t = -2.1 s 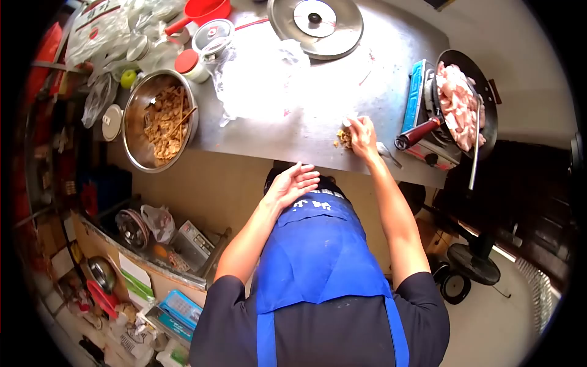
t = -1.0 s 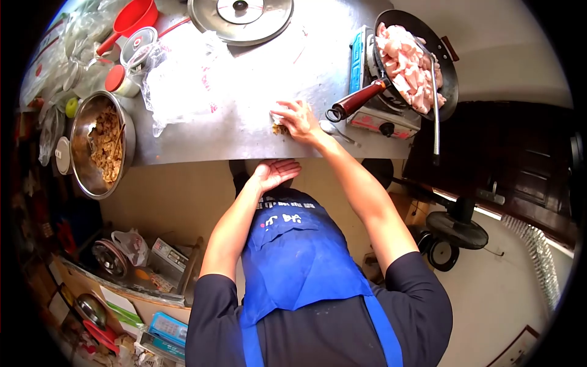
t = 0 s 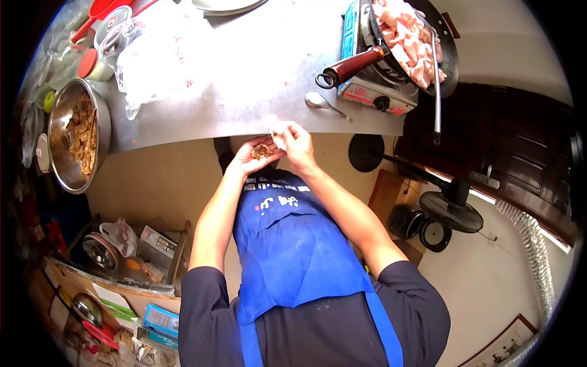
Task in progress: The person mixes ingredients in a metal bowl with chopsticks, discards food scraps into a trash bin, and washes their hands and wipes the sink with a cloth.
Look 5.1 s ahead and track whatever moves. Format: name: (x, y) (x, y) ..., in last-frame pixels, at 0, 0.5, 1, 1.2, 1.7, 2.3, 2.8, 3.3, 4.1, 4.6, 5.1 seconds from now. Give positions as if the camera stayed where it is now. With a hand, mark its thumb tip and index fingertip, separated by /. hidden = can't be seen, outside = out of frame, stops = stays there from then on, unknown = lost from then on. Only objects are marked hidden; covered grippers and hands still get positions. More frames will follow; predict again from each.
crumpled white tissue: (277, 135) (285, 100) (271, 92) (272, 95) (272, 95) (272, 95) (272, 95) (272, 95) (243, 33) (152, 122) (129, 153)
handful of brown food scraps: (261, 150) (217, 196) (195, 218) (200, 225) (209, 216) (200, 218) (193, 227) (156, 238) (131, 204) (131, 182) (134, 171)
left hand: (264, 137)/(277, 137) (209, 182)/(219, 174) (187, 206)/(197, 200) (190, 214)/(198, 210) (199, 211)/(201, 205) (191, 215)/(192, 209) (180, 222)/(182, 217) (142, 229)/(143, 230) (121, 193)/(124, 191) (124, 170)/(130, 170) (126, 158)/(133, 160)
right hand: (282, 127)/(275, 126) (282, 96)/(284, 90) (263, 100)/(266, 82) (277, 113)/(276, 103) (261, 167)/(261, 167) (255, 158)/(257, 159) (190, 231)/(187, 228) (204, 181)/(198, 176) (237, 44)/(240, 42) (149, 130)/(146, 122) (123, 163)/(122, 158)

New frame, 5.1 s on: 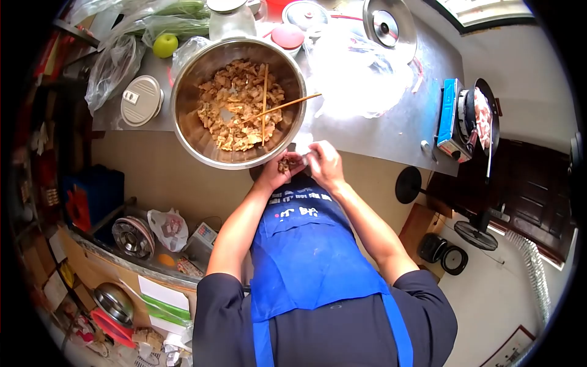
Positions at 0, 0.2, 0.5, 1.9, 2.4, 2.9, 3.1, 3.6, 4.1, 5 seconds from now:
crumpled white tissue: (304, 147) (322, 129) (330, 137) hidden (305, 118) stops
handful of brown food scraps: (287, 165) (282, 171) (266, 185) (171, 200) (143, 171) (136, 164) (137, 161) (155, 144) (161, 149) (155, 148)
left hand: (285, 150)/(296, 154) (278, 154)/(287, 161) (260, 169)/(271, 175) (157, 192)/(157, 188) (133, 161)/(136, 161) (127, 152)/(131, 154) (128, 148)/(132, 150) (149, 129)/(158, 128) (154, 133)/(160, 135) unknown
right hand: (311, 155)/(312, 150) (327, 140)/(329, 135) (343, 132)/(345, 123) (282, 97)/(285, 96) (245, 96)/(250, 99) (248, 96)/(253, 98) (248, 95)/(252, 99) (183, 124)/(182, 119) (170, 140)/(169, 133) (246, 73)/(255, 74)

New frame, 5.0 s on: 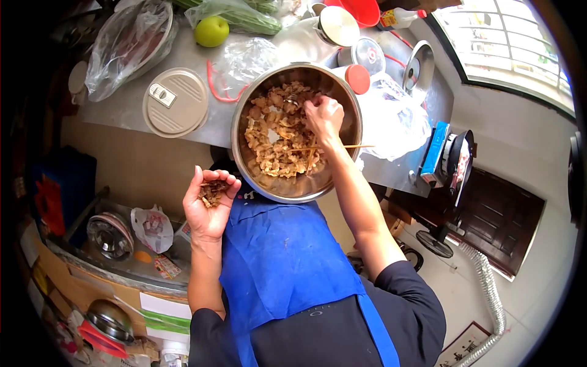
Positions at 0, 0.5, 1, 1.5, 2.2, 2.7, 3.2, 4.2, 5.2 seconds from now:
handful of brown food scraps: (230, 188) (225, 187) (230, 186) (234, 185) (255, 185) (234, 191) (232, 192) (258, 191) (241, 196)
right hand: (310, 102)/(314, 103) (316, 114)/(320, 114) (309, 115)/(314, 110) (334, 139)/(339, 133) (311, 145)/(315, 137) (299, 118)/(303, 117) (300, 118)/(307, 121) (287, 188)/(288, 182) (298, 125)/(298, 128)

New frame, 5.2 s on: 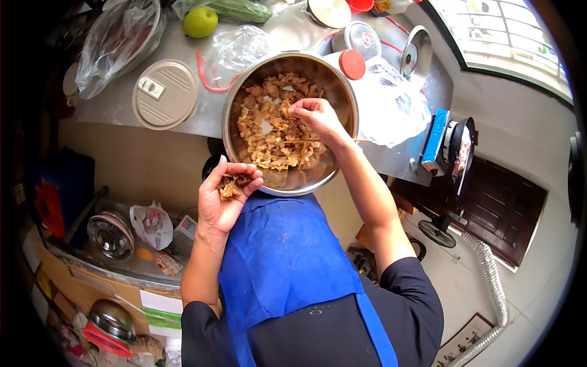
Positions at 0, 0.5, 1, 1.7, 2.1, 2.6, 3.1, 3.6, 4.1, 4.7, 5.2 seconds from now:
handful of brown food scraps: (232, 185) (238, 183) (245, 171) (220, 175) (215, 177) (214, 175) (248, 166) (246, 174) (233, 180) (251, 178) (248, 183)
left hand: (218, 158)/(240, 167) (223, 156)/(247, 165) (232, 146)/(256, 149) (206, 150)/(227, 153) (199, 153)/(219, 154) (197, 152)/(217, 151) (235, 141)/(260, 143) (234, 148)/(254, 156) (219, 155)/(242, 160) (240, 151)/(262, 158) (236, 155)/(256, 167)
right hand: (291, 111)/(292, 114) (299, 123)/(299, 125) (272, 174)/(273, 166) (312, 117)/(314, 115) (284, 115)/(287, 106) (284, 110)/(287, 107) (287, 150)/(287, 141) (291, 109)/(297, 110) (282, 107)/(286, 104) (280, 179)/(277, 170) (295, 192)/(302, 188)

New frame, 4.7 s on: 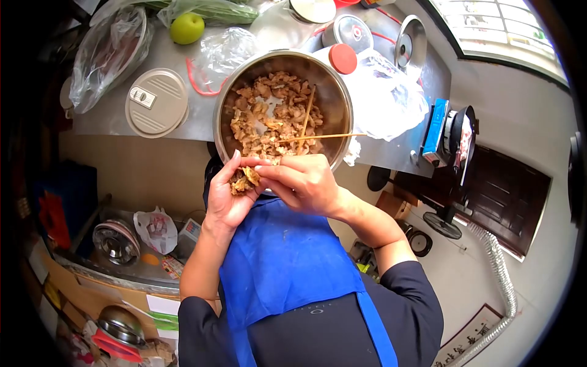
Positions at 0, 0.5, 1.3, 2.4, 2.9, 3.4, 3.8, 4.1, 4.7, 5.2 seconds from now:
handful of brown food scraps: (244, 180) (241, 186) (207, 181) hidden hidden (207, 182) (220, 182) (246, 177) (225, 184) (220, 187)
wooden chopstick: (321, 137) (321, 137) (334, 138) (350, 150) stops
left hand: (231, 154)/(253, 160) (228, 158)/(247, 170) (189, 158)/(207, 163) unknown
right hand: (272, 180)/(267, 172) (287, 192)/(293, 188) (355, 146)/(357, 137) (288, 139)/(291, 127) (297, 133)/(298, 125) (300, 127)/(300, 123) (300, 125)/(303, 124) (269, 177)/(269, 170) (278, 129)/(283, 126) (276, 135)/(281, 134)

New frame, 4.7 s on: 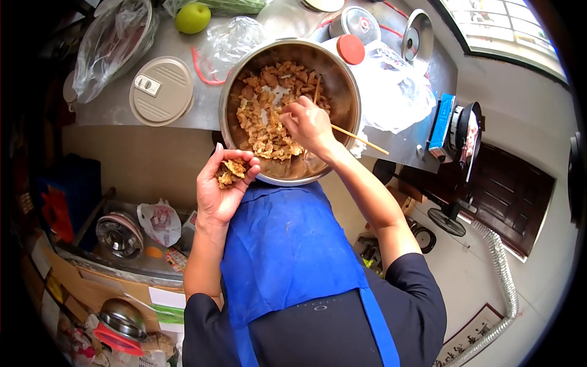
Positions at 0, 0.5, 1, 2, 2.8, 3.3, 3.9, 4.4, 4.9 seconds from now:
wooden chopstick: (352, 136) (352, 136) (352, 136) (356, 144) (330, 108) (347, 78) (303, 55) (310, 69) (310, 69)
wooden chopstick: (316, 94) (316, 94) (316, 94) (316, 94) (316, 94) (305, 68) (294, 46) (282, 66) (282, 66)
right hand: (285, 118)/(290, 115) (283, 124)/(288, 122) (293, 155)/(297, 145) (344, 141)/(341, 139) (319, 112)/(316, 104) (336, 94)/(338, 89) (294, 82)/(297, 76) (311, 129)/(315, 131) (305, 129)/(311, 128)

